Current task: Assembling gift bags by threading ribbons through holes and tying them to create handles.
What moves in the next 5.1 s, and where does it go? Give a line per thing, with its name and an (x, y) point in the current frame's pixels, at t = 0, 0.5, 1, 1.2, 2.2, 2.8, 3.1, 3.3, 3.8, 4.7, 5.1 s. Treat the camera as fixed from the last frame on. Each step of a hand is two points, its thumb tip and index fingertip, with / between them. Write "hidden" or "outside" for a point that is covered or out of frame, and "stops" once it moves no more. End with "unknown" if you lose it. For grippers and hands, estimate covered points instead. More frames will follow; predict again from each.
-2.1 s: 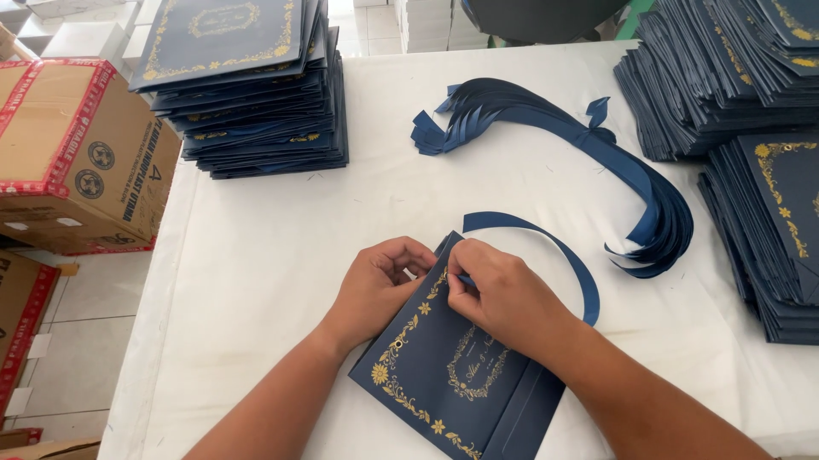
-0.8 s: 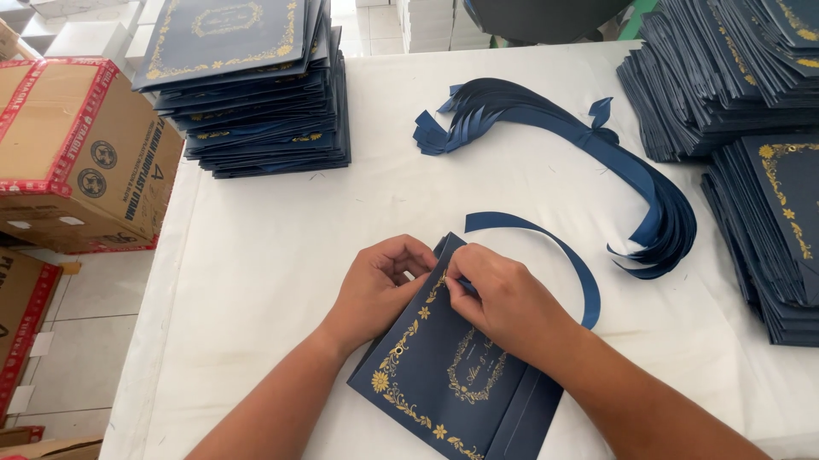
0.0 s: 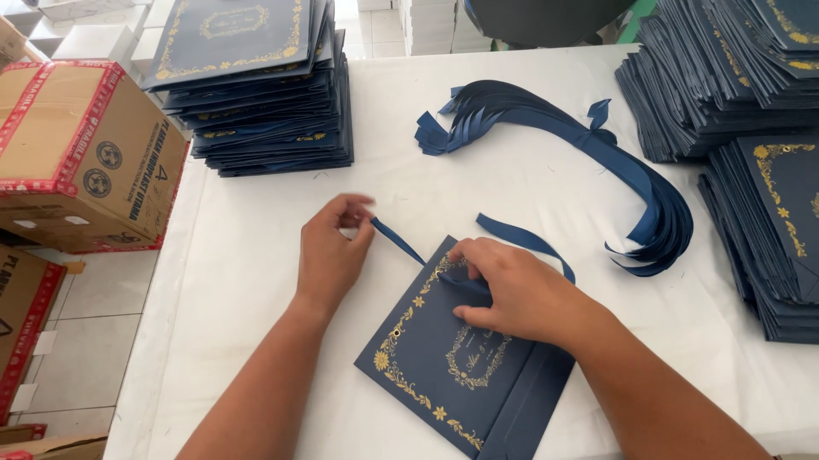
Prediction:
navy gift bag with gold floral print: (468, 351) (474, 342) (462, 351) (462, 354) (524, 360) (532, 359) stops
single navy satin ribbon: (544, 247) (487, 254) (396, 211) (372, 214) (517, 372) (538, 364) (496, 371) (500, 348) (488, 342) stops
left hand: (370, 226)/(371, 202) (440, 337)/(439, 259) (404, 232)/(413, 231) (364, 214)/(372, 214) (433, 256)/(447, 239) (458, 303)/(462, 284) (454, 296)/(458, 283) (455, 290)/(442, 240) (439, 260)/(449, 245) (447, 266)/(443, 259) (446, 273)/(442, 263)
right hand: (466, 309)/(459, 258) (498, 256)/(489, 252) (468, 252)/(486, 267) (442, 282)/(428, 268) (446, 280)/(445, 278) (447, 305)/(443, 281) (441, 313)/(451, 298) (448, 291)/(452, 283) (446, 283)/(457, 253) (449, 267)/(444, 265) (447, 277)/(445, 271)

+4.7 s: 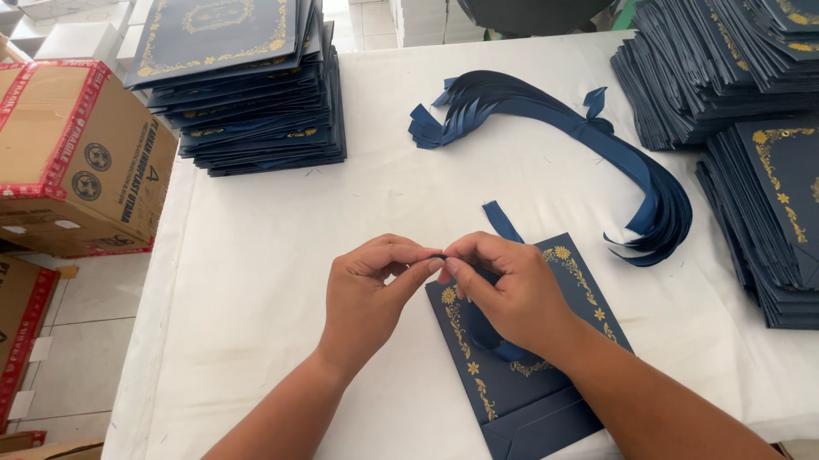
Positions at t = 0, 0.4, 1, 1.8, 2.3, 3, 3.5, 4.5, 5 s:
navy gift bag with gold floral print: (532, 358) (532, 358) (532, 358) (532, 358) (532, 348) (509, 349) (494, 338) (488, 342) (489, 344)
single navy satin ribbon: (489, 339) (489, 342) (507, 372) (496, 365) (526, 341) (537, 363) (537, 360) (424, 243) (427, 237)
left hand: (444, 262)/(440, 255) (443, 269)/(439, 259) (447, 279)/(453, 261) (440, 267)/(443, 259) (454, 270)/(446, 230) (435, 294)/(445, 286) (423, 278)/(451, 272) (437, 304)/(442, 288) (432, 303)/(437, 286)
right hand: (446, 263)/(441, 261) (444, 273)/(442, 266) (458, 273)/(457, 278) (448, 275)/(446, 269) (477, 266)/(483, 271) (459, 278)/(464, 282) (453, 275)/(462, 278) (449, 293)/(456, 293) (447, 300)/(456, 301)

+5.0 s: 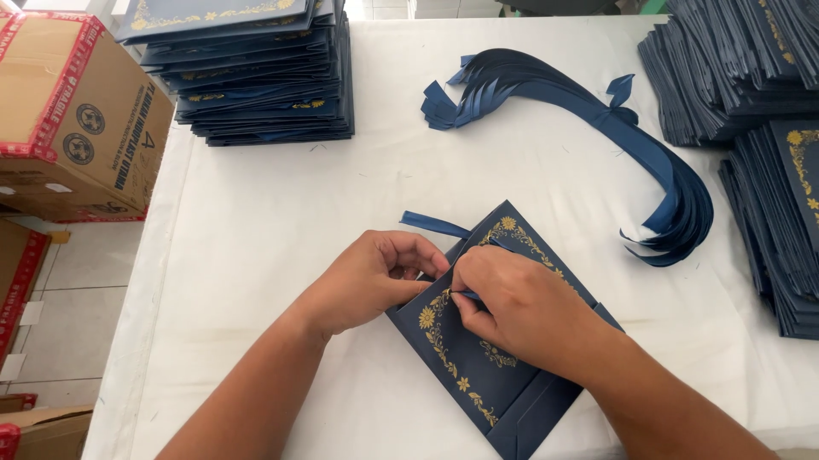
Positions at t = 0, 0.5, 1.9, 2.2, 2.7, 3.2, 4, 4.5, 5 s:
navy gift bag with gold floral print: (499, 342) (497, 346) (492, 356) (491, 355) (512, 351) (510, 351) (499, 377) (500, 378) (484, 382)
single navy satin ribbon: (439, 226) (438, 225) (434, 231) (434, 229) (433, 249) (486, 320) (494, 339) (492, 339) (486, 312)
left hand: (440, 295)/(446, 278) (435, 293)/(447, 267) (433, 307)/(451, 270) (433, 301)/(450, 268) (398, 260)/(410, 228) (429, 264)/(404, 259) (439, 334)/(450, 294) (448, 305)/(448, 298) (473, 280)/(462, 278)
right hand: (456, 293)/(465, 294) (449, 290)/(460, 292) (451, 299)/(459, 304) (449, 300)/(453, 298) (455, 274)/(458, 291) (521, 211)/(505, 216) (498, 255)/(505, 265) (496, 256)/(501, 265) (498, 225)/(505, 232)

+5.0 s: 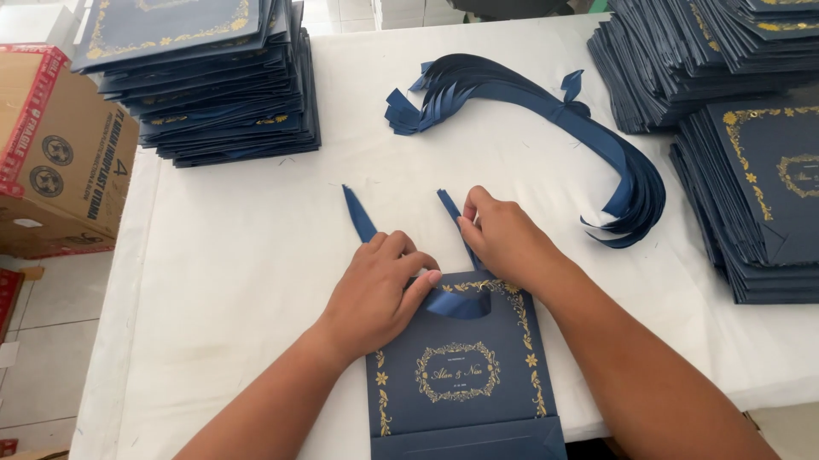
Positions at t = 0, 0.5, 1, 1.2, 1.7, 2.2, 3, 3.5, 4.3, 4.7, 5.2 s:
navy gift bag with gold floral print: (458, 371) (457, 379) (457, 381) (459, 380) (459, 381) (442, 370) (465, 373) (458, 383) (457, 374) stops
single navy satin ribbon: (458, 304) (451, 297) (450, 297) (451, 296) (450, 295) (443, 283) (439, 291) (431, 302) (435, 295) stops
left hand: (441, 274)/(433, 273) (402, 234)/(375, 247) (384, 235)/(364, 256) (373, 242)/(361, 256) (379, 239)/(364, 257) (392, 212)/(388, 221) (390, 215)/(388, 223) (420, 207)/(403, 197) (407, 185)/(407, 190) (416, 177)/(418, 188) (417, 186)/(412, 180)
right hand: (464, 220)/(471, 226) (469, 174)/(491, 198) (465, 215)/(473, 225) (459, 212)/(467, 223) (457, 221)/(453, 204) (441, 203)/(441, 216) (454, 186)/(451, 197) (441, 185)/(436, 193) (420, 208)/(418, 228) (416, 198)/(414, 196) (411, 212)/(412, 210)

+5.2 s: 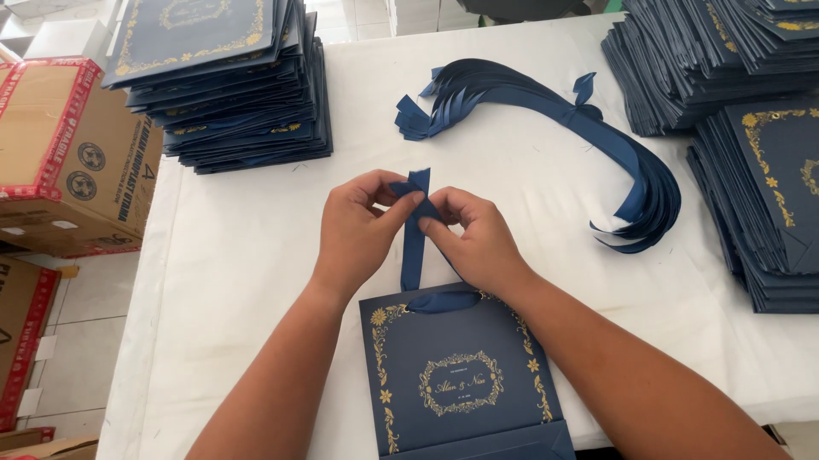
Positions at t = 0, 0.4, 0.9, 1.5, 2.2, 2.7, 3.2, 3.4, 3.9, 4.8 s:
single navy satin ribbon: (443, 302) (445, 301) (446, 309) (442, 313) (444, 311) (443, 310) (446, 309) (446, 309) (445, 309) (420, 273)
left hand: (422, 195)/(417, 189) (409, 292)/(396, 274) (409, 317)/(402, 302) (426, 188)/(420, 191) (411, 197)/(405, 189) (429, 211)/(417, 200) (412, 209)/(420, 199) (412, 230)/(422, 211) (426, 250)/(426, 231) (386, 175)/(399, 175)
right hand: (417, 220)/(418, 218) (426, 233)/(432, 235) (425, 225)/(424, 231) (416, 217)/(419, 229) (422, 223)/(421, 229) (420, 212)/(429, 224) (424, 216)/(420, 224) (423, 228)/(421, 236) (418, 247)/(424, 250) (424, 235)/(414, 252)

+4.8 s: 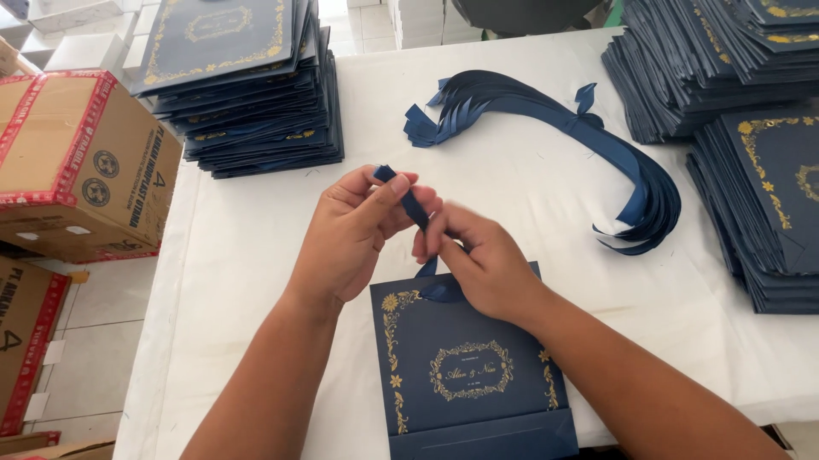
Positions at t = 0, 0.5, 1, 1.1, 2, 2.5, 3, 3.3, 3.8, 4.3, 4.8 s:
navy gift bag with gold floral print: (471, 365) (467, 308) (457, 314) (455, 314) (461, 332) (462, 339) (460, 339) (466, 337) (465, 337) (465, 344) (463, 352)
single navy satin ribbon: (433, 268) (441, 220) (430, 225) (427, 219) (444, 230) (442, 242) (437, 247) (445, 245) (454, 241) (451, 257) (446, 268)
left hand: (402, 175)/(413, 175) (426, 216)/(402, 173) (411, 240)/(398, 152) (416, 231)/(406, 139) (433, 231)/(420, 152) (424, 223)/(443, 156) (416, 224)/(392, 152) (429, 214)/(404, 177) (451, 215)/(456, 206) (436, 206)/(440, 206) (436, 211)/(438, 211)
right hand: (435, 233)/(426, 249) (439, 215)/(430, 204) (431, 226)/(434, 236) (431, 223)/(437, 232) (436, 233)/(450, 227) (433, 238)/(435, 220) (438, 230)/(434, 228) (450, 218)/(446, 218) (467, 213)/(471, 212) (450, 220)/(455, 213) (448, 222)/(437, 231)

